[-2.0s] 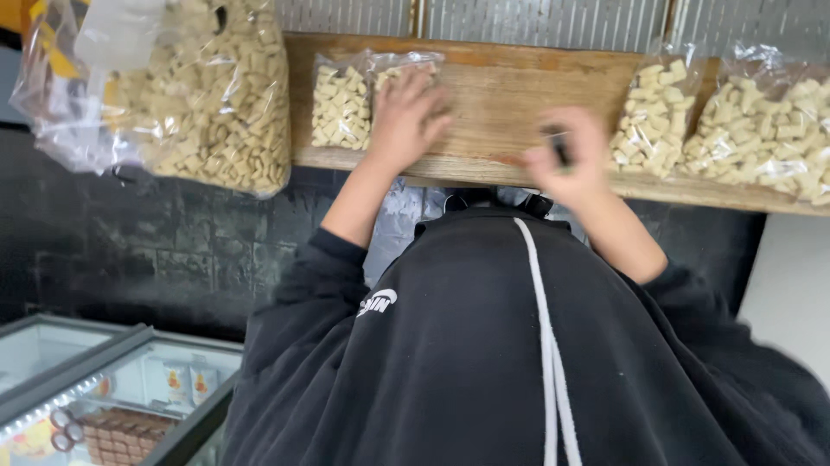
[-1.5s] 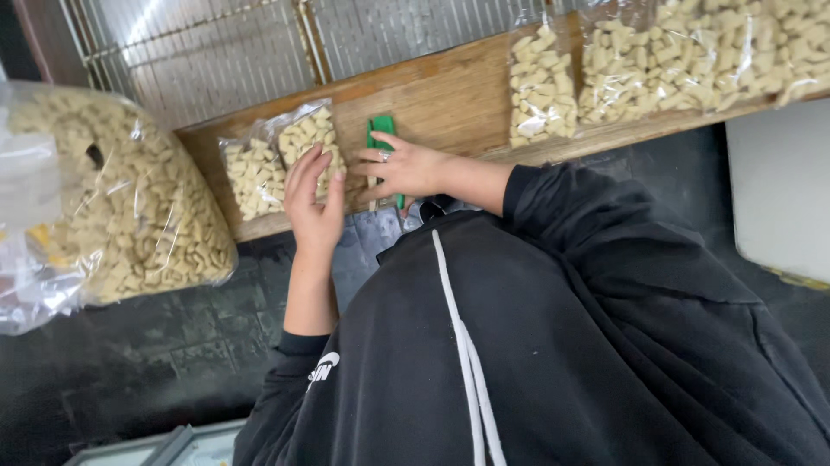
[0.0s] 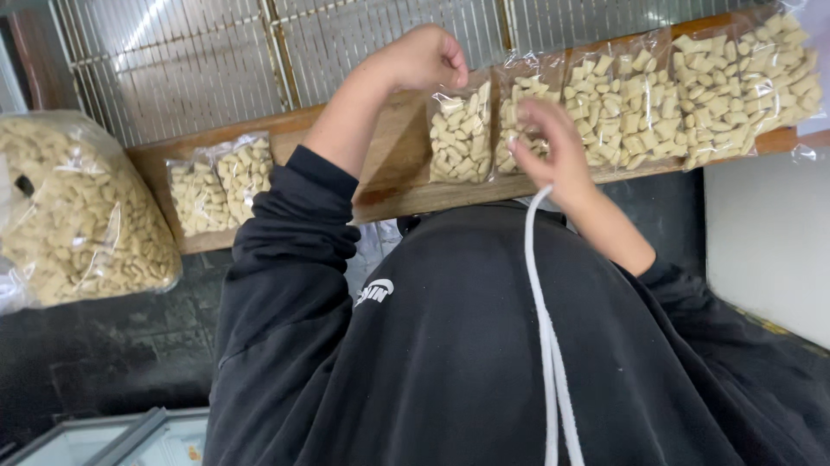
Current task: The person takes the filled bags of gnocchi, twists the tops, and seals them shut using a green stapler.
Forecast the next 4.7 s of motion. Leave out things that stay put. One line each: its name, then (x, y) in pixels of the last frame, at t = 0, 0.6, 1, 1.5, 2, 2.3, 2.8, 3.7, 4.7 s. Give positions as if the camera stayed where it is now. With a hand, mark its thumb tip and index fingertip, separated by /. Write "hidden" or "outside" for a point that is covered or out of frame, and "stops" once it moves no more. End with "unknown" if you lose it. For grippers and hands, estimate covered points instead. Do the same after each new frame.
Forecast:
small clear bag of gnocchi: (460, 131) (430, 153) (420, 169) (430, 150) (441, 144) (437, 142) (423, 153) (428, 162) (421, 165)
left hand: (464, 83)/(467, 85) (422, 138)/(422, 137) (402, 146)/(403, 144) (449, 183)/(428, 121) (430, 132)/(435, 126) (407, 125)/(404, 124) (419, 157)/(397, 115) (385, 139)/(394, 131) (394, 145)/(384, 149)
right hand: (510, 139)/(511, 108) (448, 150)/(436, 143) (442, 144)/(434, 141) (433, 117)/(429, 115) (456, 134)/(447, 117) (458, 114)/(449, 115) (443, 132)/(437, 131) (453, 119)/(443, 117) (431, 140)/(438, 90)

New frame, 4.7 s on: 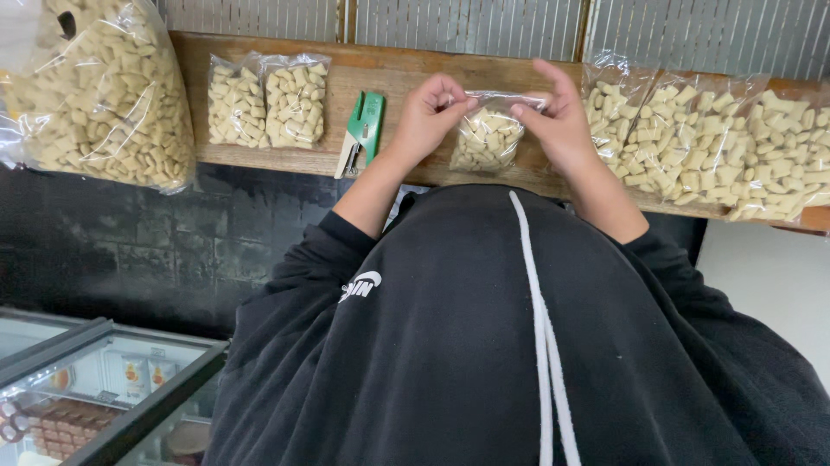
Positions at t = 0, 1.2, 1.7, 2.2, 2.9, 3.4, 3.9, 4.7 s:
small clear bag of gnocchi: (489, 135) (487, 135) (487, 133) (489, 135) (489, 138) (486, 138) (444, 160) (436, 172)
left hand: (475, 104)/(464, 105) (459, 106)/(467, 113) (460, 96)/(464, 97) (509, 115)/(501, 109) (493, 113)/(487, 112) (476, 110)/(469, 116) (425, 161)/(428, 158) (416, 170)/(420, 165)
right hand: (511, 111)/(534, 62) (524, 104)/(521, 88) (522, 103)/(514, 105) (520, 102)/(513, 104) (516, 100)/(516, 93) (516, 102)/(514, 98) (498, 99)/(479, 120) (366, 149)/(337, 102)

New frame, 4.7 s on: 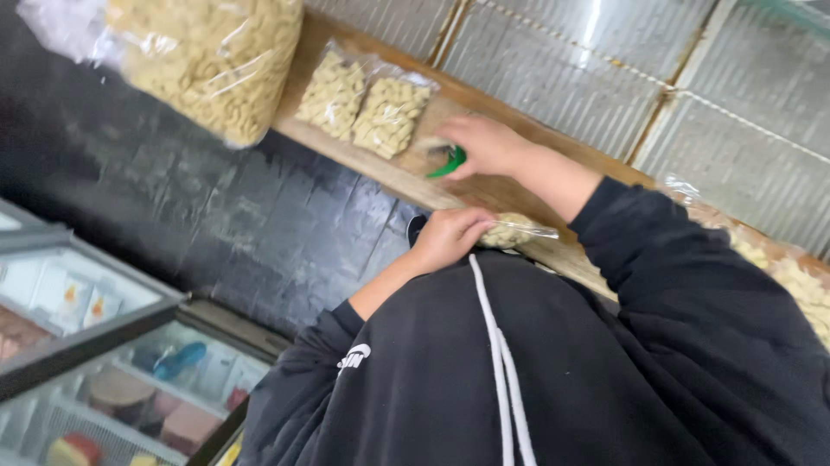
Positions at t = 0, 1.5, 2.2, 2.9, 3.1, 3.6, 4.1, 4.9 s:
green stapler: (445, 157) (572, 180) (580, 183) (654, 259) (651, 267) (633, 257) (507, 187) (491, 166)
small clear bag of gnocchi: (510, 232) (517, 211) (518, 216) (462, 175) (450, 155) (446, 139) (439, 142) (439, 142)
left hand: (492, 223)/(497, 220) (515, 193)/(516, 198) (518, 198)/(514, 205) (470, 140)/(463, 143) (455, 117)/(456, 104) (463, 167)/(483, 146) (460, 164)/(466, 139) (653, 199)/(643, 169)
right hand: (443, 184)/(431, 133) (590, 189)/(586, 146) (612, 178)/(596, 139) (730, 268)/(693, 217) (720, 278)/(691, 233) (693, 261)/(668, 217) (485, 229)/(466, 194) (615, 301)/(611, 277)

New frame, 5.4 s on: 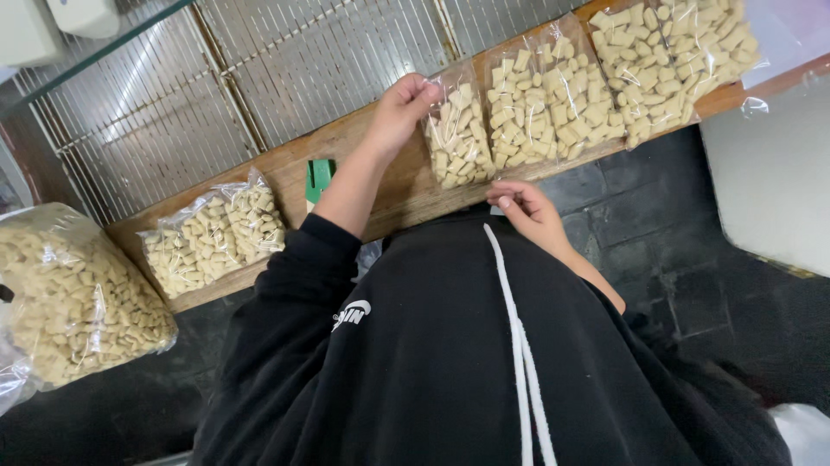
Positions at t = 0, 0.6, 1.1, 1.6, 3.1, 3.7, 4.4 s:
small clear bag of gnocchi: (456, 131) (399, 168) (382, 170) (387, 177) stops
left hand: (439, 90)/(436, 99) (378, 180)/(358, 148) (355, 173)/(353, 164) (355, 169)/(359, 162) (352, 170)/(361, 166) (359, 173)/(349, 180) (355, 172)/(359, 162)
right hand: (502, 201)/(493, 185) (406, 149)/(400, 146) (395, 181)/(384, 146) (404, 151)/(390, 147) (412, 143)/(403, 146) (419, 147)/(410, 149) (409, 147)/(399, 139)

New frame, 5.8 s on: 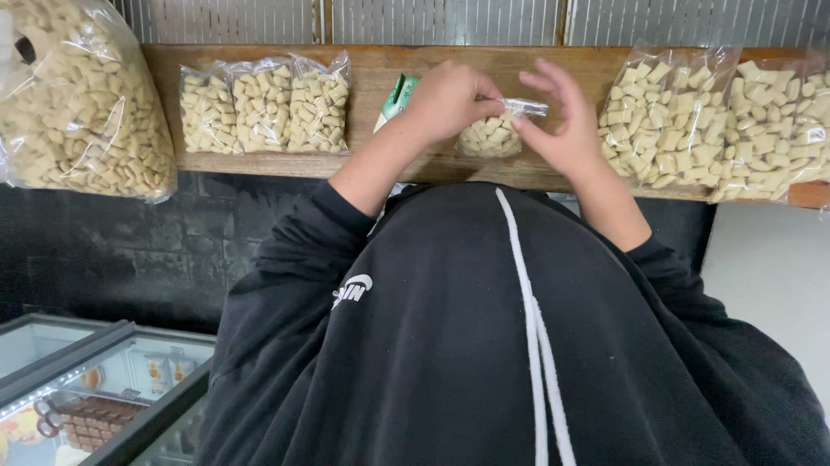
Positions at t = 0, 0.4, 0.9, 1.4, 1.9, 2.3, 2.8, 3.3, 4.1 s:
green stapler: (397, 100) (397, 100) (397, 100) (397, 100) (389, 139) (484, 33) (424, 138) (407, 155) (490, 97)
small clear bag of gnocchi: (493, 131) (491, 132) (482, 149) (434, 163) (420, 159) (428, 157) (420, 161) (426, 155) (430, 150)
left hand: (506, 109)/(503, 108) (494, 115)/(483, 114) (462, 154)/(459, 151) (421, 179)/(421, 179) (405, 174)/(406, 175) (411, 166)/(410, 170) (416, 156)/(416, 160) (425, 154)/(425, 157) (415, 154)/(416, 159)
right hand: (510, 119)/(536, 58) (514, 109)/(509, 103) (511, 142)/(514, 144) (469, 143)/(461, 140) (407, 156)/(369, 132) (490, 32)/outside (429, 138)/(424, 95) (407, 170)/(412, 116) (463, 99)/(470, 85)

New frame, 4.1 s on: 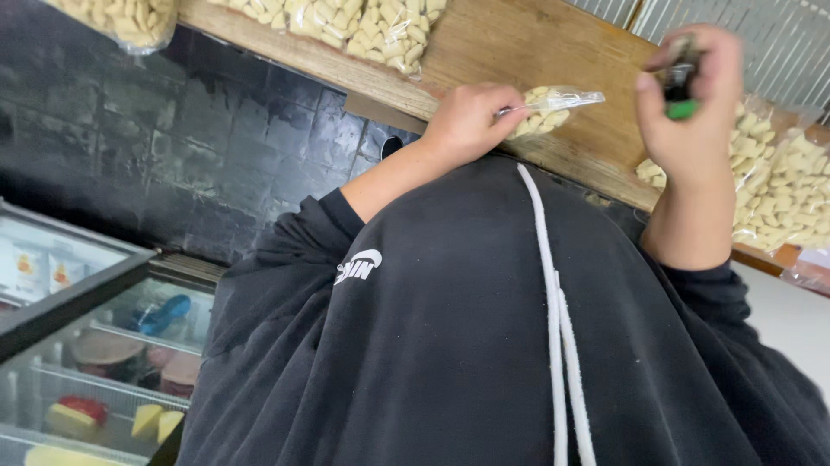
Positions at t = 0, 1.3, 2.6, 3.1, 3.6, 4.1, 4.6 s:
green stapler: (681, 78) (611, 49) (611, 49) (611, 49) (611, 49) (602, 81) (729, 67)
small clear bag of gnocchi: (543, 111) (531, 107) (527, 108) (534, 105) (534, 103) stops
left hand: (526, 110)/(520, 116) (522, 93)/(515, 96) (523, 88)/(511, 87) (551, 105)/(540, 54) (533, 85)/(527, 92) (526, 76)/(523, 78) (527, 77)/(523, 78)
right hand: (645, 68)/(668, 56) (567, 76)/(549, 70) (545, 82)/(545, 80) (556, 76)/(555, 79) (574, 76)/(578, 79) (568, 101)/(612, 65) (807, 39)/(737, 23)

